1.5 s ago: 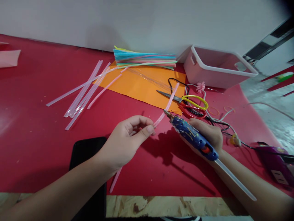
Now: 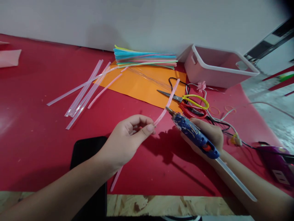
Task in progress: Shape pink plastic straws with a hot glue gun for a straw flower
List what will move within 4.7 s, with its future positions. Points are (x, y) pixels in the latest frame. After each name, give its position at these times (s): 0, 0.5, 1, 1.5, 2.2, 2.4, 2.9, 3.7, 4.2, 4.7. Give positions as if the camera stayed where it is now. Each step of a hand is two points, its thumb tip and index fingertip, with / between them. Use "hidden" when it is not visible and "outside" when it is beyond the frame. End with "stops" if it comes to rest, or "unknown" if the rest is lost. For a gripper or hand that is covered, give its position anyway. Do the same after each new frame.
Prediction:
blue hot glue gun: (194, 135) (191, 137) (191, 139) (191, 141) (191, 142) (191, 143) (191, 144) (194, 135) (191, 139) (191, 142)
right hand: (182, 132)/(181, 129) (181, 133)/(178, 133) (182, 137)/(177, 134) (184, 138)/(177, 135) (184, 139)/(176, 136) (184, 139)/(176, 136) (183, 139)/(177, 137) (182, 131)/(180, 130) (182, 137)/(178, 134) (184, 139)/(177, 135)

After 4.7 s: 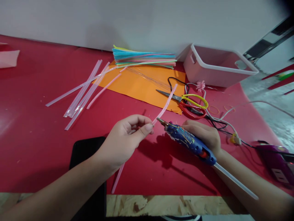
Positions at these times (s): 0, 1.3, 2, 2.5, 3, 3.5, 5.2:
blue hot glue gun: (190, 142) (193, 132) (190, 137) (190, 138) (189, 141) (189, 142) (201, 137)
right hand: (183, 138)/(176, 135) (180, 130)/(180, 128) (180, 133)/(178, 133) (180, 135)/(177, 133) (183, 136)/(176, 133) (182, 136)/(176, 134) (185, 133)/(182, 132)

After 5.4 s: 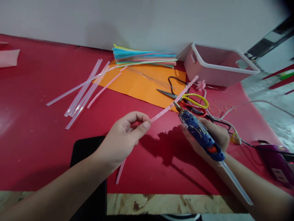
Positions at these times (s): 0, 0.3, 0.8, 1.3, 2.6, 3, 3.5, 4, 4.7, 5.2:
blue hot glue gun: (199, 135) (197, 134) (193, 135) (190, 138) (187, 141) (187, 141) stops

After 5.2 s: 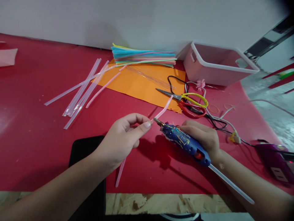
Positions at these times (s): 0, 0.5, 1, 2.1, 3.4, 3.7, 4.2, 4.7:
blue hot glue gun: (186, 142) (185, 143) (185, 143) (185, 144) (194, 123) (192, 128) (190, 132) (190, 136)
right hand: (180, 138)/(173, 134) (179, 138)/(173, 134) (178, 138)/(172, 135) (178, 139)/(172, 135) (181, 125)/(184, 123) (180, 130)/(181, 124) (181, 129)/(179, 127) (181, 131)/(179, 130)

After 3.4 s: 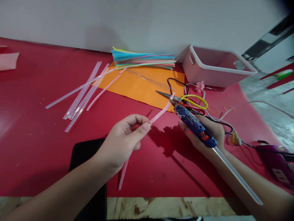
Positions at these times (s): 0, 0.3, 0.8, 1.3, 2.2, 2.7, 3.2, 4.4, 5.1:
blue hot glue gun: (195, 125) (193, 130) (191, 134) (191, 138) (190, 141) (190, 144) (188, 144) stops
right hand: (181, 127)/(185, 125) (180, 132)/(182, 126) (182, 131)/(179, 129) (182, 133)/(179, 132) (182, 138)/(176, 135) stops

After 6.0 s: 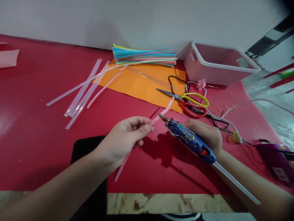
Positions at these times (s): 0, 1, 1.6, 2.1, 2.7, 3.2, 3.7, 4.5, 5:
blue hot glue gun: (191, 140) (190, 140) (189, 141) (188, 142) (188, 143) (187, 144) (186, 145) (170, 127) (171, 131)
pink plastic straw: (152, 123) (152, 123) (152, 123) (152, 124) (152, 125) (152, 125) (152, 126) (147, 116) (167, 142)
left hand: (156, 127)/(151, 126) (156, 127)/(152, 127) (155, 126)/(153, 126) (156, 126)/(153, 126) (156, 128)/(154, 128) (156, 128)/(155, 129) (155, 127)/(154, 129) (147, 118)/(144, 121) (172, 143)/(161, 144)
right hand: (182, 136)/(177, 133) (182, 136)/(176, 134) (182, 137)/(175, 134) (182, 138)/(174, 134) (181, 138)/(174, 135) (180, 139)/(174, 136) (180, 139)/(174, 137) (183, 132)/(172, 120) (213, 112)/(197, 112)

